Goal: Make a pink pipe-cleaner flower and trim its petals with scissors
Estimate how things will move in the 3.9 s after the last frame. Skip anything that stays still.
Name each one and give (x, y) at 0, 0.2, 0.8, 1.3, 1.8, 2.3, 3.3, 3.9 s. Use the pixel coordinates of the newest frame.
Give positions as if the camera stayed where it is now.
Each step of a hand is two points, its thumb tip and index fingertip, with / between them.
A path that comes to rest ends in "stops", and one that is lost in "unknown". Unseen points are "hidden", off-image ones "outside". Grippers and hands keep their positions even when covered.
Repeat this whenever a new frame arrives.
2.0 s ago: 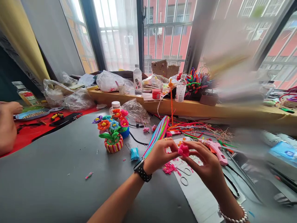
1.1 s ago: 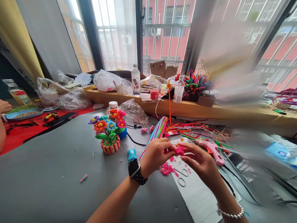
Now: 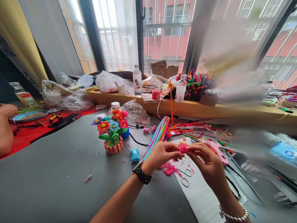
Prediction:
pink pipe-cleaner flower: (183, 148) (183, 148) (184, 152) (183, 154) (183, 154) (182, 155) (184, 155) (180, 155)
left hand: (186, 155)/(184, 155) (186, 155)/(185, 158) (184, 157)/(184, 158) (183, 157)/(182, 156) (184, 157)/(183, 156) (185, 156)/(182, 160) (179, 155)/(181, 157) (175, 152)/(176, 155)
right hand: (188, 153)/(186, 151) (188, 154)/(186, 152) (189, 158)/(187, 154) (188, 160)/(186, 156) (185, 159)/(184, 158) (184, 159)/(182, 157) (181, 160)/(180, 151) (180, 158)/(176, 153)

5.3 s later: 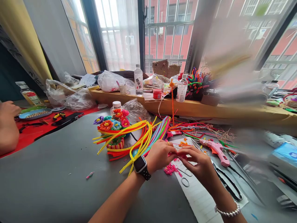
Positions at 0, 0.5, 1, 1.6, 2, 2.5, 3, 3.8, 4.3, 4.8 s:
pink pipe-cleaner flower: (182, 156) (191, 153) (189, 159) stops
thick bunch of yellow and orange pipe cleaners: (137, 133) (137, 133) (132, 129) (127, 131) (127, 131) (127, 132) (139, 138) (139, 139) (140, 134) (143, 143)
loose bunch of red-orange and yellow pipe cleaners: (142, 146) (146, 137) (145, 128) (182, 146) (194, 148) (200, 146) (199, 148) (202, 148) (203, 157) (203, 155)
left hand: (179, 155)/(177, 156) (146, 143)/(144, 143) (147, 130)/(144, 132) (179, 153)/(183, 149) (170, 149)/(170, 148) (137, 133)/(139, 128) (150, 135)/(148, 133) (145, 137)/(146, 142) (145, 132)/(143, 133) (146, 141)/(145, 141)
right hand: (182, 157)/(179, 154) (189, 152)/(188, 150) (188, 153)/(188, 151) (186, 147)/(181, 147) (194, 145)/(194, 143) (200, 144)/(201, 143) (200, 144)/(201, 144) (204, 144)/(205, 145) (207, 142)/(204, 145) (206, 142)/(203, 144)

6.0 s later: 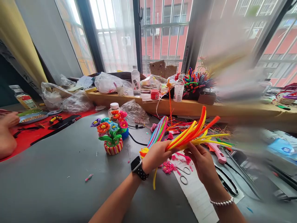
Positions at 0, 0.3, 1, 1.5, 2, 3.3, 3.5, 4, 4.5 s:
thick bunch of yellow and orange pipe cleaners: (174, 145) (170, 141) (166, 139) (172, 146) (173, 147) (156, 129) (159, 129) (174, 141) (173, 145)
loose bunch of red-orange and yellow pipe cleaners: (194, 141) (190, 143) (190, 141) (196, 145) (206, 149) (225, 147) (211, 143) (194, 144) (194, 144)
left hand: (178, 149)/(174, 153) (178, 147)/(174, 148) (168, 141)/(165, 145) (173, 151)/(171, 150) (169, 153)/(169, 147) (161, 133)/(158, 137) (158, 128)/(156, 138) (177, 146)/(174, 150) (180, 151)/(176, 153)
right hand: (190, 144)/(187, 144) (188, 144)/(187, 146) (188, 144)/(186, 145) (187, 146)/(185, 141) (200, 141)/(194, 148) (232, 138)/(223, 142) (214, 138)/(208, 140) (187, 144)/(186, 143) (188, 145)/(186, 144)

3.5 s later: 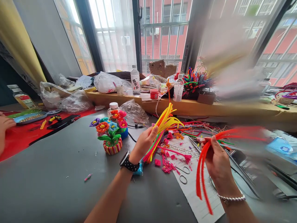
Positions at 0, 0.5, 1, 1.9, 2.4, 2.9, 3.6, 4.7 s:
thick bunch of yellow and orange pipe cleaners: (158, 129) (173, 141) (172, 145) (154, 128) (152, 128) (161, 128) (162, 132) (170, 131)
loose bunch of red-orange and yellow pipe cleaners: (210, 142) (193, 144) (193, 143) (197, 144) (213, 145) (219, 149) (189, 140) (186, 138)
left hand: (157, 128)/(155, 138) (177, 146)/(174, 149) (180, 151)/(175, 152) (158, 129)/(155, 136) (155, 128)/(154, 134) (163, 132)/(162, 139) (167, 135)/(168, 137) (171, 140)/(170, 144)
right hand: (213, 137)/(207, 139) (186, 144)/(185, 143) (187, 144)/(185, 143) (198, 140)/(196, 144) (213, 138)/(208, 145) (216, 137)/(216, 147) (179, 133)/(180, 134) (174, 136)/(175, 139)

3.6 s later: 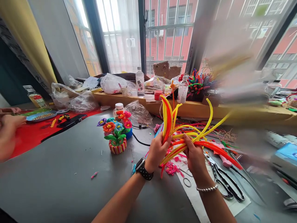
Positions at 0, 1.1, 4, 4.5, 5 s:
pink pipe-cleaner flower: (191, 161) (191, 161) (191, 161) (191, 161) (188, 153)
thick bunch of yellow and orange pipe cleaners: (166, 133) (175, 133) (148, 132) (145, 138) (145, 138)
left hand: (172, 136)/(172, 139) (175, 141)/(174, 146) (150, 134)/(147, 124) (179, 163)/(176, 158) (171, 151)/(174, 151)
right hand: (184, 135)/(184, 136) (179, 138)/(180, 141) unknown

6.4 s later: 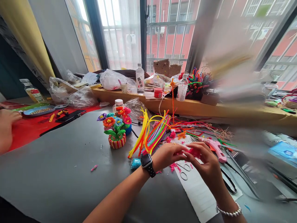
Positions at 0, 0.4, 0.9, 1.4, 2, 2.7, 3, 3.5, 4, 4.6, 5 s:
pink pipe-cleaner flower: (194, 152) (194, 150) (192, 154) (191, 155) (191, 158) (187, 148) (186, 147) (182, 141) (174, 132) (177, 135) (177, 135)
left hand: (189, 159)/(189, 153) (188, 152)/(188, 151) (188, 157)/(190, 153) (188, 157)/(189, 159) (188, 158)/(187, 160) (187, 153)/(183, 155) (188, 151)/(181, 151) (183, 145)/(176, 145) (176, 138)/(172, 139) (181, 143)/(176, 144) (180, 140)/(174, 142)
right hand: (188, 154)/(187, 147) (192, 155)/(192, 145) (191, 156)/(186, 149) (194, 164)/(194, 145) (190, 161)/(187, 156) (198, 149)/(193, 147) (199, 148)/(194, 149) (197, 150)/(193, 152) (185, 155)/(185, 160) (187, 172)/(187, 172) (191, 170)/(188, 167)

